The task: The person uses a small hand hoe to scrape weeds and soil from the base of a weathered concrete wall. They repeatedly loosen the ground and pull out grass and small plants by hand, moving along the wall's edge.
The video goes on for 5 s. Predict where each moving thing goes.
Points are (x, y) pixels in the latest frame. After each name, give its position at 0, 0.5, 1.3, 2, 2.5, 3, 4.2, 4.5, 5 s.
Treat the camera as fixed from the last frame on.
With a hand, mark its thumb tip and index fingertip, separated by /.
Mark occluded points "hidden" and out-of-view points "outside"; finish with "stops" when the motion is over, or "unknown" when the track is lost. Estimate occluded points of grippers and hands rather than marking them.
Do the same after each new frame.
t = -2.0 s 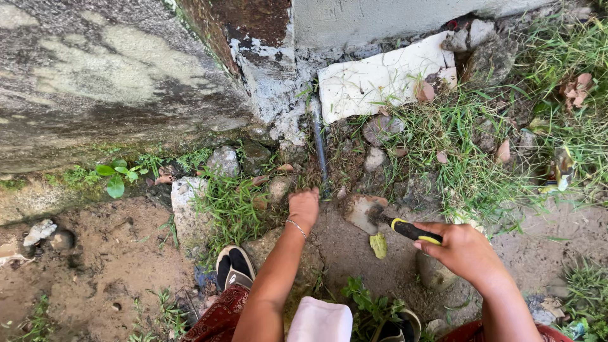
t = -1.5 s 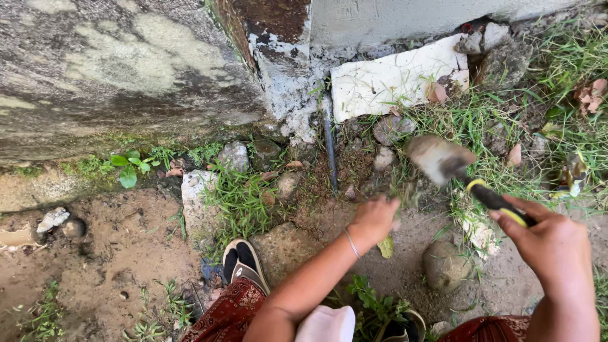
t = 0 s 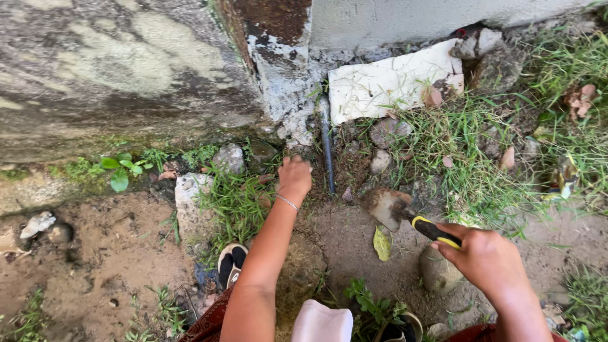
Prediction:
hand trowel with black and yellow handle: (411, 219) (407, 216) (414, 220) (425, 229) (422, 225) (406, 230) (329, 235) (364, 227) (374, 232)
clump of green grass: (235, 201) (235, 201) (235, 201) (235, 201) (235, 201) (235, 201) (249, 166) (256, 182) (273, 175)
left hand: (308, 168)/(309, 166) (316, 169)/(318, 168) (392, 199)/(387, 181) (276, 199)/(266, 197) (355, 187)/(358, 182) (280, 213)/(245, 187) (261, 185)/(256, 181) (257, 193)/(253, 187) (291, 190)/(256, 167)
right hand: (434, 246)/(439, 226) (426, 242)/(431, 223) (435, 244)/(441, 225) (445, 253)/(453, 234) (445, 249)/(453, 232) (439, 260)/(439, 237) (351, 255)/(353, 238) (388, 250)/(390, 233) (393, 255)/(400, 240)

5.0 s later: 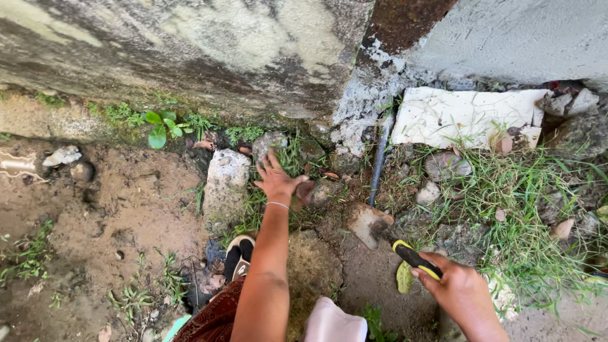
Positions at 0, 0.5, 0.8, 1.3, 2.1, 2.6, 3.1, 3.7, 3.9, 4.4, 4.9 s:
hand trowel with black and yellow handle: (393, 242) (386, 244) (389, 247) (374, 245) (382, 239) (384, 241) (386, 234) (386, 236) (387, 237) (390, 240) (385, 240)
clump of green grass: (288, 160) (285, 164) (281, 175) (247, 181) (257, 186) (256, 132) (268, 184) (253, 150) (261, 193) (271, 193) (308, 194)
left hand: (304, 178)/(270, 148) (281, 178)/(283, 178) (270, 185)/(273, 185) (236, 185)/(234, 190) (253, 194)/(251, 198) (261, 151)/(266, 150) (260, 197)/(253, 184) (256, 165)/(247, 161) (256, 203)/(249, 200) (275, 194)/(278, 191) (326, 222)/(294, 195)
right hand: (412, 271)/(421, 255) (406, 273)/(413, 256) (406, 275)/(415, 259) (394, 271)/(403, 254) (401, 267)/(410, 251) (405, 269)/(415, 251) (404, 264)/(414, 247) (403, 266)/(414, 246) (405, 266)/(416, 248) (405, 268)/(417, 252) (403, 270)/(414, 252)

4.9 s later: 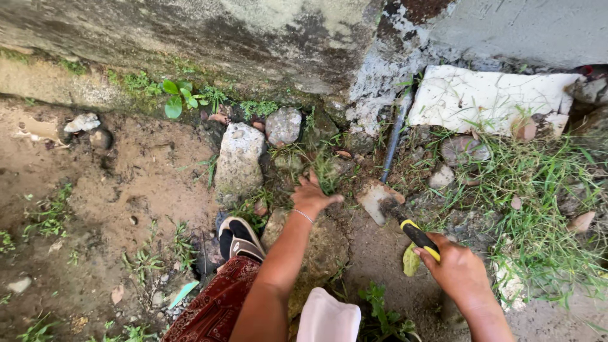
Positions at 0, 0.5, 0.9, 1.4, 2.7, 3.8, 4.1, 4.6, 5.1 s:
hand trowel with black and yellow handle: (401, 221) (395, 216) (390, 231) (350, 228) (406, 233) (446, 215) (442, 220) (447, 222) (440, 217)
clump of green grass: (323, 171) (309, 170) (298, 166) (315, 168) (376, 132) hidden hidden hidden hidden
left hand: (339, 201)/(308, 171) (313, 188)/(305, 192) (295, 187)/(291, 184) (308, 187)/(309, 184) (387, 163)/(384, 158) (306, 136)/(270, 126) (284, 147)/(280, 149) (301, 121)/(302, 122) (291, 145)/(289, 143)
right hand: (418, 251)/(430, 236) (411, 248)/(423, 232) (417, 257)/(421, 239) (367, 251)/(376, 244) (431, 263)/(428, 240) (461, 241)/(471, 225) (459, 243)/(470, 231) (465, 246)/(477, 234) (457, 240)/(470, 229)

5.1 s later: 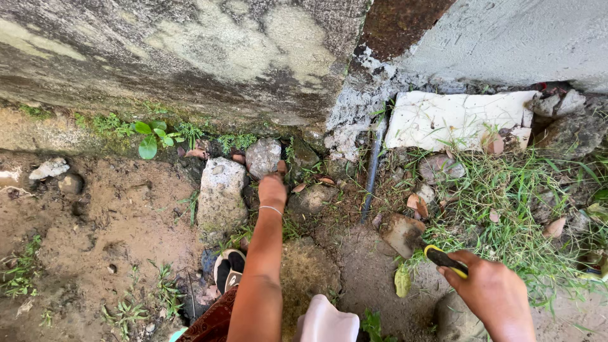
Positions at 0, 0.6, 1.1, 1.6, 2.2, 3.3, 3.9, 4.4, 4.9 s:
left hand: (278, 177)/(276, 176) (285, 204)/(287, 189) (302, 182)/(298, 184) (292, 207)/(291, 206) (291, 218)/(272, 215) (296, 203)/(289, 206) (254, 221)/(250, 222) (273, 171)/(273, 169) (276, 183)/(275, 176)
right hand: (442, 271)/(453, 258) (444, 271)/(457, 257) (446, 272)/(460, 258) (443, 272)/(458, 253) (441, 271)/(456, 254) (445, 279)/(460, 264) (449, 280)/(464, 265) (450, 281)/(466, 264) (441, 286)/(458, 269)

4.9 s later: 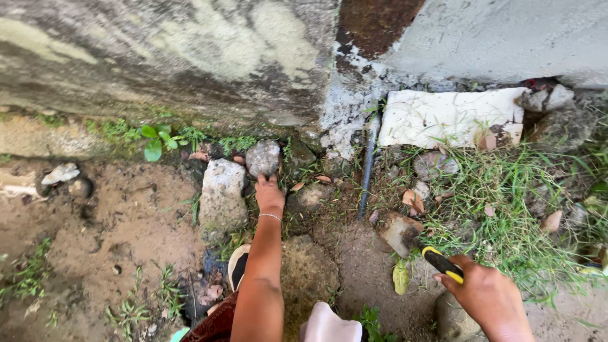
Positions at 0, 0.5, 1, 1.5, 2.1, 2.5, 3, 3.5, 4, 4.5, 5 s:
hand trowel with black and yellow handle: (423, 249) (421, 253) (419, 256) (421, 254) (418, 253) (414, 251) (406, 252) (379, 251) (396, 266) (377, 260) (399, 248)
small handful of weeds with roots: hidden (277, 151) (279, 146) (320, 176) (300, 147) (309, 175) (306, 181) (324, 197) (315, 194) (312, 211) (327, 165)
left hand: (275, 185)/(274, 178) (280, 155)/(273, 151) (289, 142)/(281, 139) (322, 180)/(306, 182) (307, 154)/(307, 151) (320, 204)/(312, 193) (313, 194)/(308, 193) (328, 208)/(323, 210) (318, 210)/(309, 207) (316, 226)/(312, 222) (333, 171)/(329, 171)
right hand: (438, 276)/(454, 260) (437, 281)/(454, 266) (434, 281)/(450, 264) (433, 281)/(450, 265) (432, 280)/(449, 262) (429, 279)/(445, 261) (429, 283)/(439, 266) (402, 279)/(405, 261) (425, 295)/(422, 274) (397, 285)/(394, 267) (433, 267)/(422, 266)

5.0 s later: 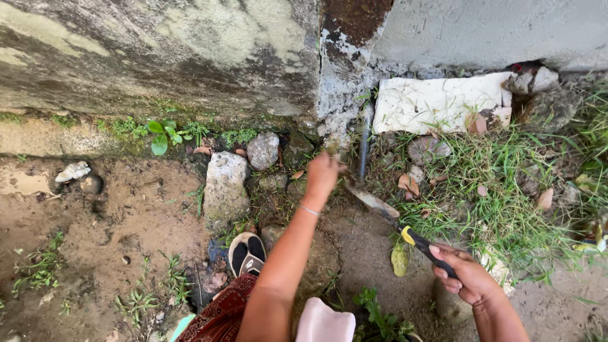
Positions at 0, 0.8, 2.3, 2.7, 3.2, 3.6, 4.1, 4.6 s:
hand trowel with black and yellow handle: (403, 231) (326, 210) (485, 215) (470, 219) (523, 195) outside outside outside
small handful of weeds with roots: (332, 152) hidden (402, 156) (389, 171) hidden hidden hidden hidden
left hand: (337, 157)/(333, 158) (287, 172)/(266, 178) (395, 182)/(394, 153) (372, 199)/(375, 197) (322, 221)/(324, 219) (344, 190)/(346, 187) (487, 169)/(491, 169) (513, 175)/(515, 175)
right hand: (437, 248)/(426, 248) (340, 228)/(345, 215) (516, 252)/(500, 223) (497, 259)/(488, 228) (543, 239)/(546, 215) outside outside outside

